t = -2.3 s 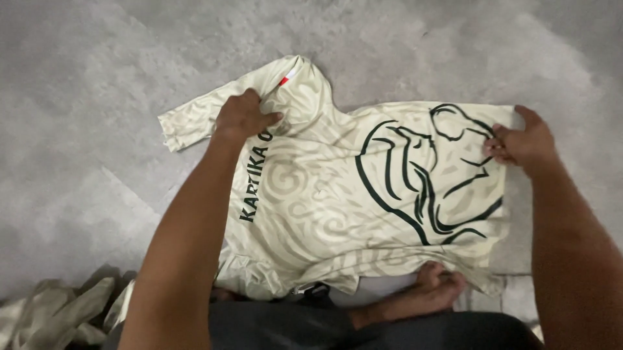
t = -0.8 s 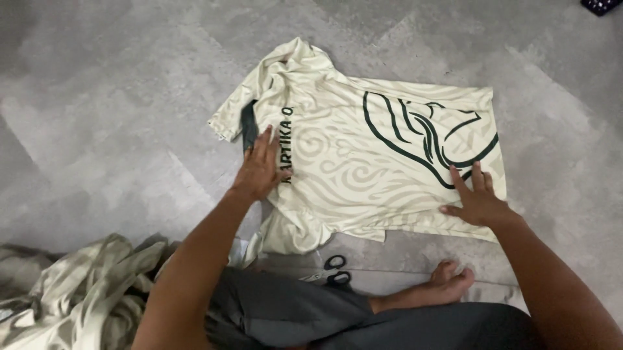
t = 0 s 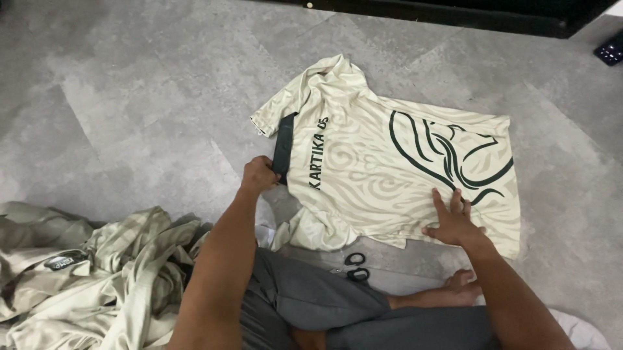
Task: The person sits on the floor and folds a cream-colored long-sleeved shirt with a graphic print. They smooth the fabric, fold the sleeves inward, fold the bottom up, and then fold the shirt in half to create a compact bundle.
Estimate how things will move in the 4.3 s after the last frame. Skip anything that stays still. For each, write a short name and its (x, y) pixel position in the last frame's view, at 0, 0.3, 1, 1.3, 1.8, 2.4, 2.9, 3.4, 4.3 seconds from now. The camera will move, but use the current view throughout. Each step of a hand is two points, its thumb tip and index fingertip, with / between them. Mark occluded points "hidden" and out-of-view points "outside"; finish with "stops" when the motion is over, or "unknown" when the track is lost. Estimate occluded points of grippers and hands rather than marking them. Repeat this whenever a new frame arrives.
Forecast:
left hand: (279, 176)/(270, 167) (284, 158)/(272, 142) (278, 132)/(270, 128) (284, 122)/(283, 129) (292, 130)/(281, 113) (312, 139)/(309, 118) (319, 144)/(303, 117) (324, 144)/(305, 120) (307, 134)/(292, 115)
right hand: (420, 232)/(435, 190) (379, 215)/(387, 182) (296, 222)/(296, 197) stops

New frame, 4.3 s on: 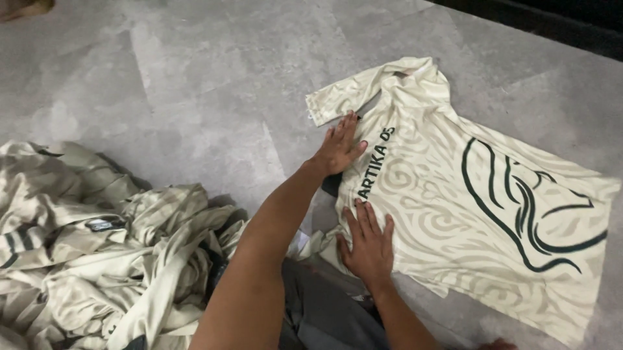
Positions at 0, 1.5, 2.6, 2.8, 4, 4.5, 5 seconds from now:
cream long-sleeved shirt with dark green print: (464, 205) (464, 206) (469, 213) (472, 218) (471, 227) (466, 220) (468, 220)
left hand: (369, 144)/(356, 117) (381, 276)/(385, 245) (357, 240)/(364, 223) (327, 254)/(334, 241) (367, 233)/(365, 237) (335, 221)/(324, 213) (331, 257)/(344, 239)
right hand: (338, 234)/(345, 208) (560, 310)/(580, 293) (594, 349)/(576, 339) (590, 344)/(575, 337) (581, 343)/(572, 340) (584, 348)/(575, 334) (596, 338)/(589, 338)

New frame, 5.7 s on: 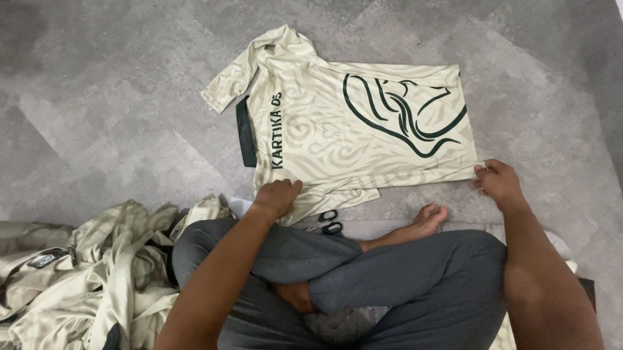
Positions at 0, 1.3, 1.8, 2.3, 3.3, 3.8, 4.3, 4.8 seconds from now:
left hand: (285, 205)/(295, 189) (267, 154)/(244, 138) (266, 163)/(249, 149) (261, 147)/(262, 139) (261, 178)/(252, 171) (252, 162)/(250, 163) (258, 178)/(250, 182) (271, 173)/(256, 176)
right hand: (477, 166)/(475, 170) (469, 170)/(467, 164) (465, 167)/(462, 160) (463, 165)/(460, 160) (469, 170)/(484, 149) (482, 166)/(494, 150) (474, 171)/(466, 169) (472, 169)/(473, 168)

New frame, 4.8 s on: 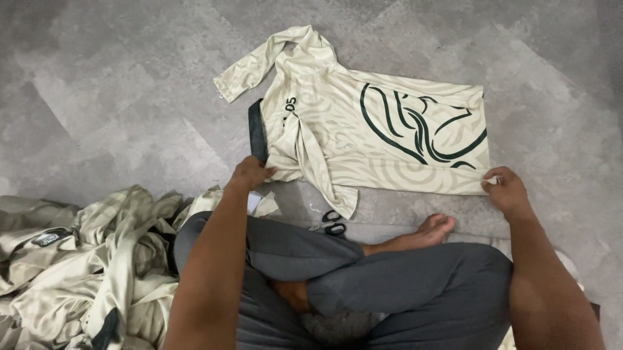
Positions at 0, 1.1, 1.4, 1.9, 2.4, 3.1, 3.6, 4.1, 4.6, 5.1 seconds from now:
left hand: (279, 170)/(263, 171) (261, 154)/(251, 156) (277, 182)/(273, 183) (280, 181)/(278, 179) (285, 181)/(279, 178) (290, 175)/(279, 171) (283, 147)/(277, 149) (285, 170)/(278, 170) (270, 169)/(266, 162) (259, 176)/(257, 176)
right hand: (485, 182)/(485, 180) (478, 179)/(478, 171) (459, 172)/(455, 169) (330, 223)/(334, 197) (366, 182)/(362, 175) (460, 180)/(463, 172) (465, 162)/(478, 156) (466, 169)/(465, 170) (480, 184)/(494, 171) (475, 183)/(488, 174)

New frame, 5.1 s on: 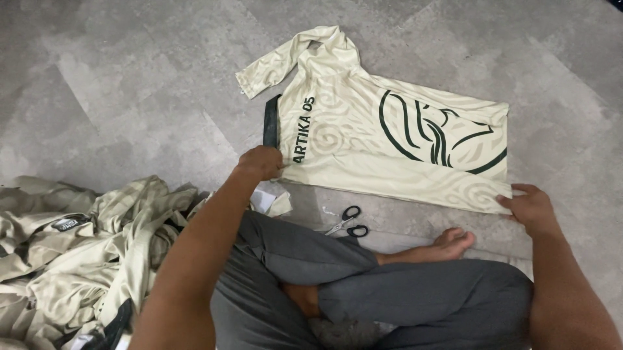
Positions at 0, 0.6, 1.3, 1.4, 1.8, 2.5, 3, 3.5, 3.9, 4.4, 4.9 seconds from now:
cream long-sleeved shirt with dark green print: (383, 139) (380, 141) (379, 141) (379, 140) (380, 140) (379, 139) (380, 140) (379, 141) (378, 141) (378, 151) (372, 161)
left hand: (277, 173)/(275, 173) (267, 177)/(261, 176) (280, 178)/(279, 171) (282, 177)/(280, 170) (279, 171)/(277, 165) (268, 176)/(265, 173) (268, 181)/(258, 180) (269, 183)/(261, 183) (265, 178)/(254, 175) (261, 179)/(255, 185) (257, 201)/(247, 192)
right hand: (497, 197)/(511, 188) (496, 200)/(508, 195) (485, 189)/(493, 183) (487, 193)/(495, 186) (495, 183)/(499, 181) (482, 196)/(514, 180) (488, 204)/(513, 183) (485, 204)/(502, 218) (489, 208)/(498, 214) (489, 217)/(496, 217) (484, 227)/(494, 225)

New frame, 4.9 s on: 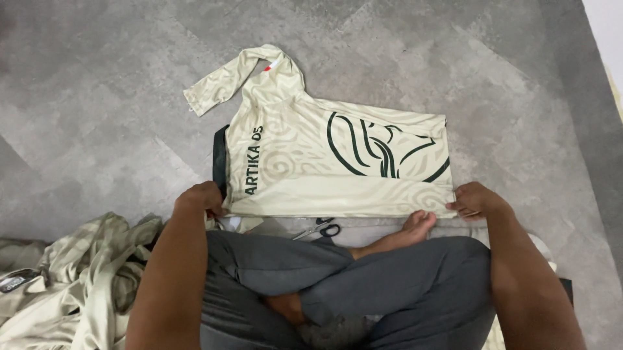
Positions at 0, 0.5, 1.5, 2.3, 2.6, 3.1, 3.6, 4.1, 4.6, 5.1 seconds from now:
cream long-sleeved shirt with dark green print: (333, 160) (332, 155) (340, 150) (336, 150) (334, 159) (336, 165) stops
left hand: (226, 218)/(214, 211) (237, 133)/(228, 125) (252, 66)/(249, 70) (243, 88)/(240, 88) (255, 120)/(250, 119) (253, 122)/(248, 128) (278, 101)/(251, 96) (267, 158)/(273, 155) (294, 142)/(295, 134) (301, 169)/(299, 168)
right hand: (444, 205)/(454, 202) (437, 142)/(446, 120) (435, 88)/(436, 85) (447, 109)/(441, 107) (440, 132)/(436, 128) (448, 140)/(442, 134) (433, 147)/(431, 137) (429, 151)/(429, 137) stops

